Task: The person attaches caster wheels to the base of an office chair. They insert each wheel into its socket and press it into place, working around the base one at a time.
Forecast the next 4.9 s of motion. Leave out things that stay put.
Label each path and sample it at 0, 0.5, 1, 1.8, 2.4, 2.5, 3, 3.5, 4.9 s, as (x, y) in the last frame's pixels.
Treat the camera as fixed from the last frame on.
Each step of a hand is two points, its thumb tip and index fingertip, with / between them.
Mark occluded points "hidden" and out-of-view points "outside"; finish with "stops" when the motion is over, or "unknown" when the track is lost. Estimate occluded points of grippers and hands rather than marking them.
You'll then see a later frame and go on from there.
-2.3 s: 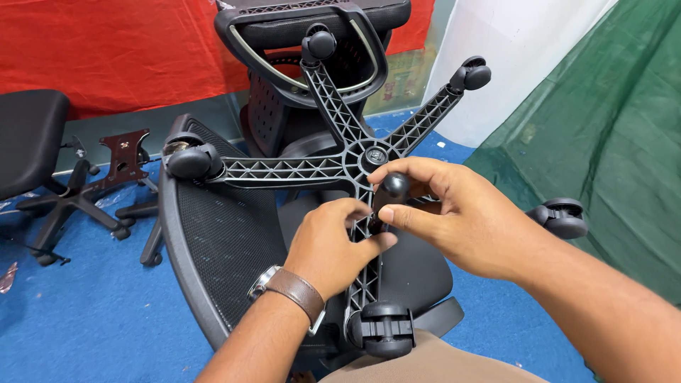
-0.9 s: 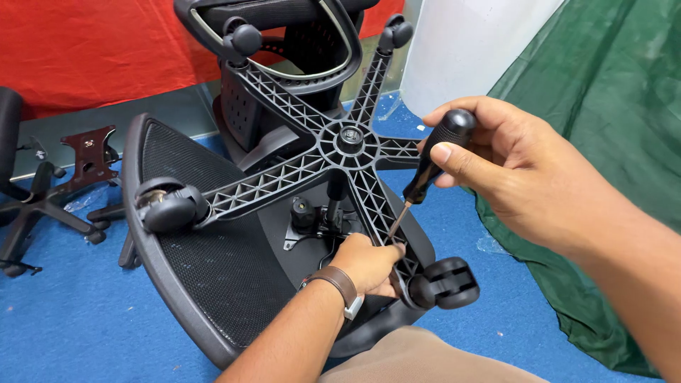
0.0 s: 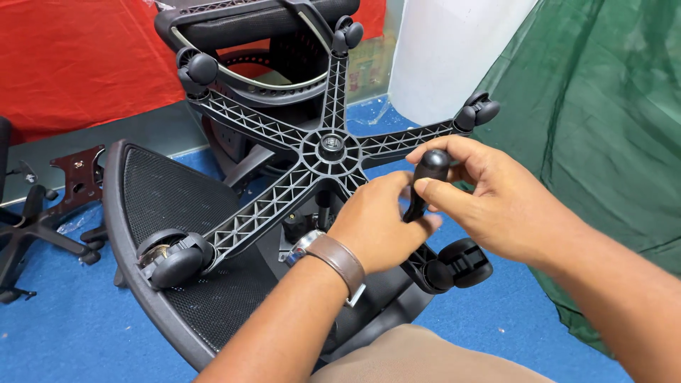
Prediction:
left hand: (433, 221)/(417, 200) (422, 206)/(432, 183) (442, 205)/(441, 187) (436, 208)/(434, 190) (435, 213)/(414, 197) (436, 216)/(410, 201) (439, 213)/(421, 193) (430, 217)/(413, 217) (428, 220)/(417, 204)
right hand: (418, 189)/(414, 163) (428, 175)/(417, 143) (419, 177)/(406, 148) (430, 180)/(410, 155) (415, 188)/(418, 159) (418, 189)/(419, 161) (418, 188)/(408, 159) (417, 189)/(397, 160) (422, 187)/(428, 165)

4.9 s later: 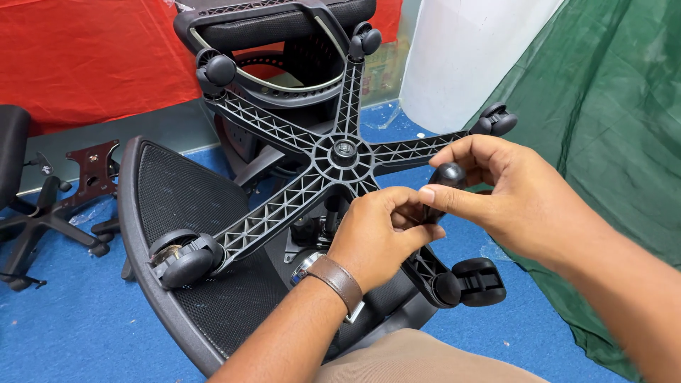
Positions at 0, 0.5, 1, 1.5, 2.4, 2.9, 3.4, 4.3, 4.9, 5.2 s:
black-handled screwdriver: (439, 191) (433, 202) (433, 201) (428, 202) (427, 201) (433, 197) (432, 207) (436, 213) (435, 205) (440, 206)
left hand: (438, 233)/(427, 216) (444, 239)/(426, 226) (448, 236)/(431, 227) (447, 231)/(436, 228) (445, 229)/(431, 224) (442, 230)/(436, 218) (441, 241)/(426, 236) (447, 246)/(436, 232) (442, 240)/(432, 231) (451, 243)/(429, 232)
right hand: (433, 200)/(440, 178) (433, 216)/(438, 193) (435, 214)/(428, 188) (435, 216)/(402, 185) (435, 216)/(410, 187) (433, 215)/(412, 186) (435, 224)/(402, 190) (440, 229)/(422, 201) (436, 224)/(404, 190) (431, 220)/(426, 194)

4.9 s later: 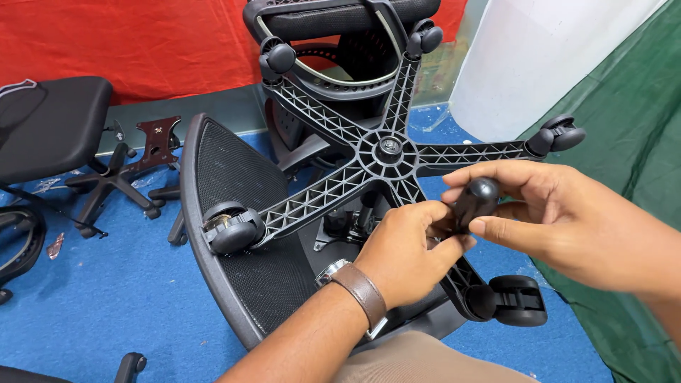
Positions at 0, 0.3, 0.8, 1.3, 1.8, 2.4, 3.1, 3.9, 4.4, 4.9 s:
black-handled screwdriver: (471, 206) (475, 209) (479, 209) (473, 207) (478, 205) (478, 213) (455, 217) (500, 199) (505, 214) (513, 211)
left hand: (474, 243)/(463, 233) (483, 247)/(460, 233) (469, 247)/(465, 239) (474, 243)/(457, 227) (483, 244)/(455, 236) (480, 253)/(462, 227) (464, 250)/(455, 234) (498, 244)/(488, 230) (489, 257)/(493, 242) (509, 247)/(499, 238)
right hand: (471, 225)/(441, 188) (465, 221)/(462, 196) (471, 224)/(453, 186) (469, 226)/(461, 194) (470, 221)/(474, 193) (464, 226)/(460, 202) (463, 235)/(440, 199) (513, 190)/(488, 155) (518, 218)/(505, 188) (516, 223)/(496, 186)

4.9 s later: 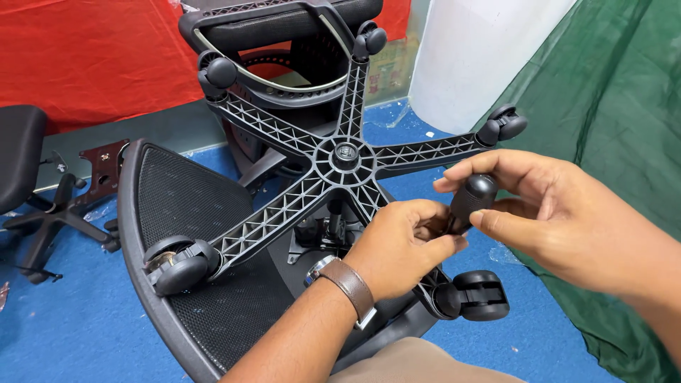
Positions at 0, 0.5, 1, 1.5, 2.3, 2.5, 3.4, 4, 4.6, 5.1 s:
black-handled screwdriver: (467, 207) (447, 209) (435, 203) (444, 205) (433, 202) (443, 203) (437, 202) (431, 203) (435, 204) (435, 207)
left hand: (468, 243)/(459, 234) (460, 246)/(457, 233) (453, 238)/(442, 220) (453, 243)/(445, 231) (447, 235)/(436, 224) (455, 240)/(434, 233) (454, 239)/(437, 232) (449, 243)/(424, 235) (450, 245)/(430, 235) (448, 246)/(440, 238)
right hand: (469, 220)/(447, 185) (451, 230)/(420, 186) (448, 206)/(437, 182) (435, 217)/(420, 182) (436, 223)/(419, 180) (434, 219)/(432, 184) (428, 218)/(428, 178) (433, 220)/(435, 191) (431, 218)/(430, 189) (424, 223)/(432, 195)

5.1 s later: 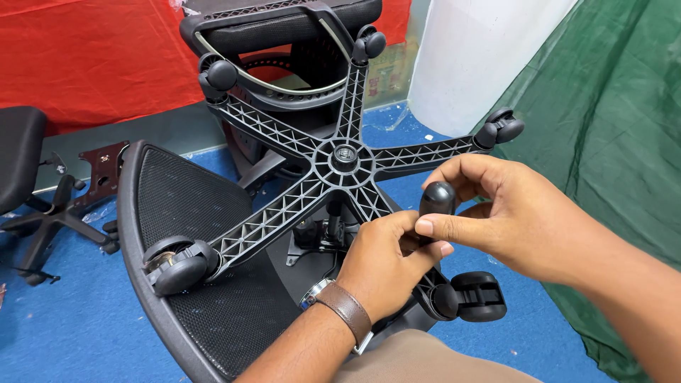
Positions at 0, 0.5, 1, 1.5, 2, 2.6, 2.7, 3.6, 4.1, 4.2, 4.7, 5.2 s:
black-handled screwdriver: (434, 210) (434, 200) (431, 203) (414, 155) (394, 177) (399, 170) (402, 171) (393, 172) (384, 177) (383, 177) (389, 169) (385, 174)
left hand: (448, 249)/(440, 240) (441, 249)/(426, 243) (437, 251)/(429, 242) (398, 219)/(400, 205) (387, 230)/(388, 221) (399, 198)/(401, 178) (396, 193)/(398, 170) (389, 204)/(389, 190) (395, 207)/(389, 200) (397, 203)/(386, 202) (392, 202)/(388, 193) (398, 204)/(391, 194)
right hand: (423, 225)/(432, 198) (434, 221)/(427, 185) (421, 222)/(418, 188) (409, 151)/(401, 117) (386, 182)/(376, 155) (393, 180)/(389, 155) (398, 186)/(390, 159) (381, 178)/(364, 146) (366, 182)/(352, 155) (366, 184)/(348, 149) (376, 174)/(364, 153) (370, 179)/(357, 157)

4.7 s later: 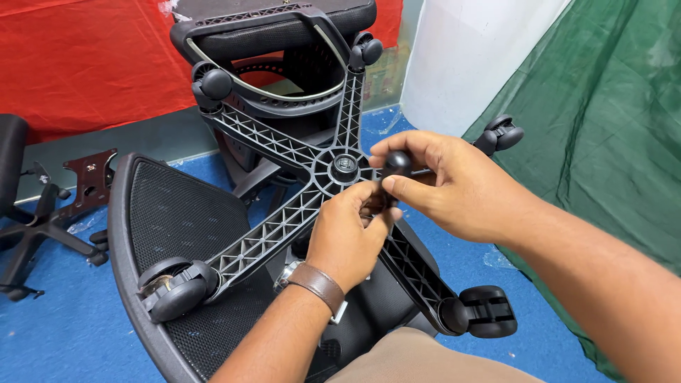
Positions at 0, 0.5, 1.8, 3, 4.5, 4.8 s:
black-handled screwdriver: (394, 177) (391, 182) (401, 176) (406, 182) (412, 186) (415, 188)
left hand: (397, 209)/(393, 200) (403, 211)/(396, 202) (408, 213)/(396, 196) (413, 221)/(400, 208) (406, 227)/(401, 215) (412, 228)/(404, 211)
right hand: (383, 183)/(369, 161) (377, 188)/(362, 166) (384, 179)/(380, 162) (389, 192)/(399, 181) (398, 200)/(404, 186) (397, 195)/(408, 183)

